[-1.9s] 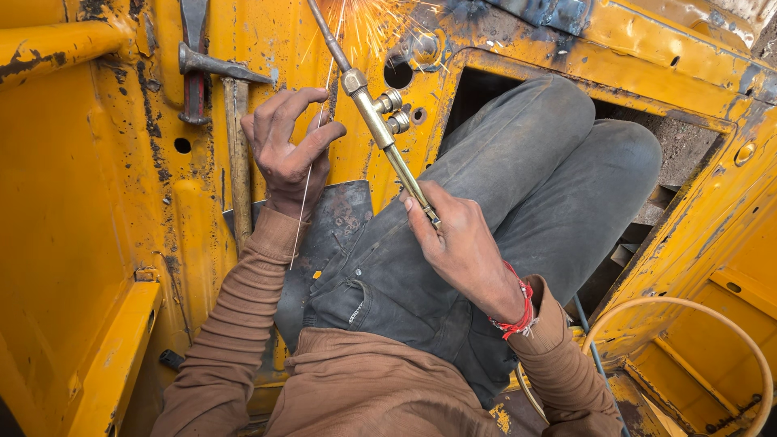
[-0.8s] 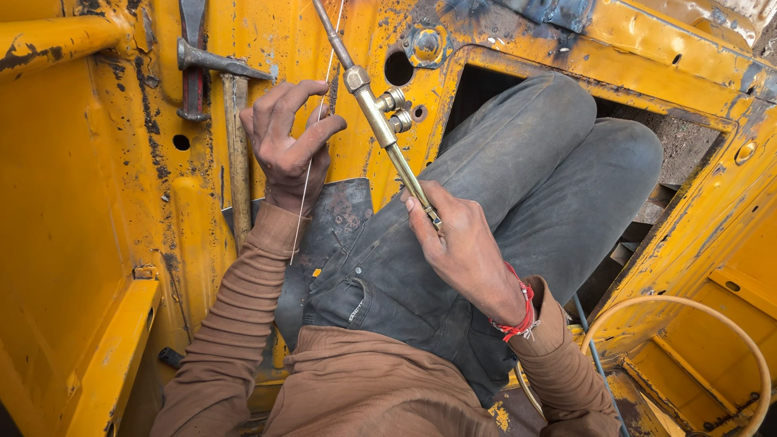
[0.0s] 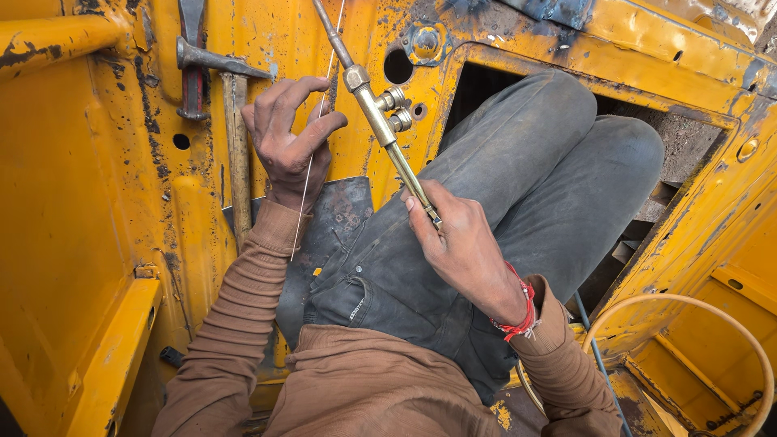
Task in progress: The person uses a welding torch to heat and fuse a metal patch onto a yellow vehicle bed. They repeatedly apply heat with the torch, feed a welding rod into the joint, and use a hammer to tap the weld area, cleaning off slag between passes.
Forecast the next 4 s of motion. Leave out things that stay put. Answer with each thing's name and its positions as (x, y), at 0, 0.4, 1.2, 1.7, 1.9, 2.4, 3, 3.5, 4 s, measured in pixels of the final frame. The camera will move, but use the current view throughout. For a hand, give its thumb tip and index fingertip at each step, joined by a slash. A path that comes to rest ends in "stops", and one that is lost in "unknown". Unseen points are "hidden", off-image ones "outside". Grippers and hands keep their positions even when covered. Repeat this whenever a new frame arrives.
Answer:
brass gas welding torch: (375, 117) (375, 117) (465, 122) (625, 154) (575, 123) (520, 98) (525, 95) (524, 97) (570, 103)
thin welding filler rod: (318, 120) (318, 118) (311, 142) (254, 169) (242, 158) (253, 128) (259, 136) (257, 143) hidden
left hand: (332, 111)/(342, 120) (333, 108)/(341, 118) (329, 119)/(335, 127) (269, 164)/(269, 178) (260, 152)/(255, 171) (268, 119)/(258, 132) (265, 123)/(262, 150) (266, 125)/(261, 150) (326, 177)/(330, 194)
right hand: (409, 202)/(406, 200) (409, 202)/(408, 204) (478, 227)/(467, 234) (589, 160)/(632, 148) (555, 128)/(593, 104) (491, 82)/(524, 56) (497, 77)/(526, 56) (493, 76)/(526, 59) (528, 85)/(579, 76)

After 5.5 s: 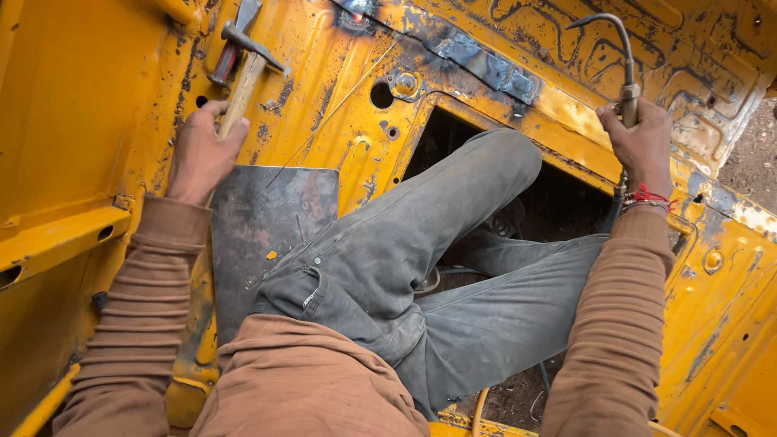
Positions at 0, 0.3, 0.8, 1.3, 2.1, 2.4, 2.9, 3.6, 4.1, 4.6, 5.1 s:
brass gas welding torch: (630, 112) (612, 104) (603, 88) (593, 81) (546, 76) stops
thin welding filler rod: (356, 87) (356, 87) (356, 87) (356, 87) (356, 87) (356, 87) (318, 143) (300, 191) (298, 189) stops
wooden-handled hammer: (239, 102) (253, 116) (278, 119) (271, 111) (430, 53) (419, 65) (439, 45) (427, 37) (436, 42) (439, 32) (369, 49)
left hand: (245, 120)/(231, 108) (261, 124)/(272, 121) (285, 127)/(299, 132) (267, 111)/(294, 111) (285, 170)/(284, 156) (326, 192)/(311, 168) (288, 189)/(284, 191) (253, 232)/(252, 234) (252, 234)/(249, 232) (254, 229)/(250, 226) (253, 233)/(247, 224)
right hand: (602, 110)/(614, 108) (586, 111)/(602, 99) (578, 87)/(597, 93) (585, 91)/(602, 74) (466, 97)/(462, 50) (460, 104)/(446, 64) (470, 90)/(464, 55) (472, 87)/(458, 54) (465, 84)/(460, 45) (449, 74)/(451, 32) (409, 81)/(394, 44)

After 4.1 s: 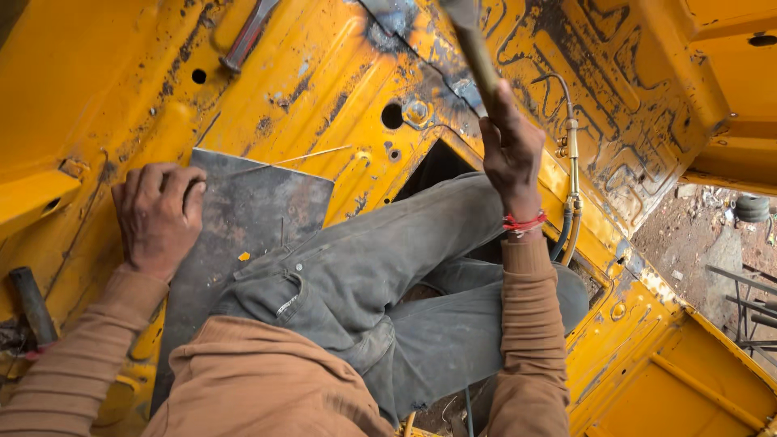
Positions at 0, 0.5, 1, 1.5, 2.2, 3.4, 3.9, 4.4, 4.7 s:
thin welding filler rod: (279, 163) (280, 154) (276, 156) (278, 158) (272, 149) (267, 147) (267, 146) (271, 144) (274, 145)
wooden-handled hammer: (483, 70) (492, 64) (416, 49) (400, 37) (458, 36) (473, 49) (424, 59) (428, 48) (407, 42)
left hand: (200, 189)/(198, 186) (204, 183)/(200, 179) (201, 187)/(198, 176) (206, 187)/(201, 180) (198, 181)/(192, 175) stops
right hand: (484, 117)/(500, 81) (474, 102)/(498, 66) (433, 92)/(438, 51) (414, 96)/(418, 49) (450, 97)/(466, 56) (465, 106)/(480, 68) (451, 115)/(454, 78) (446, 107)/(449, 67) (424, 99)/(423, 60)

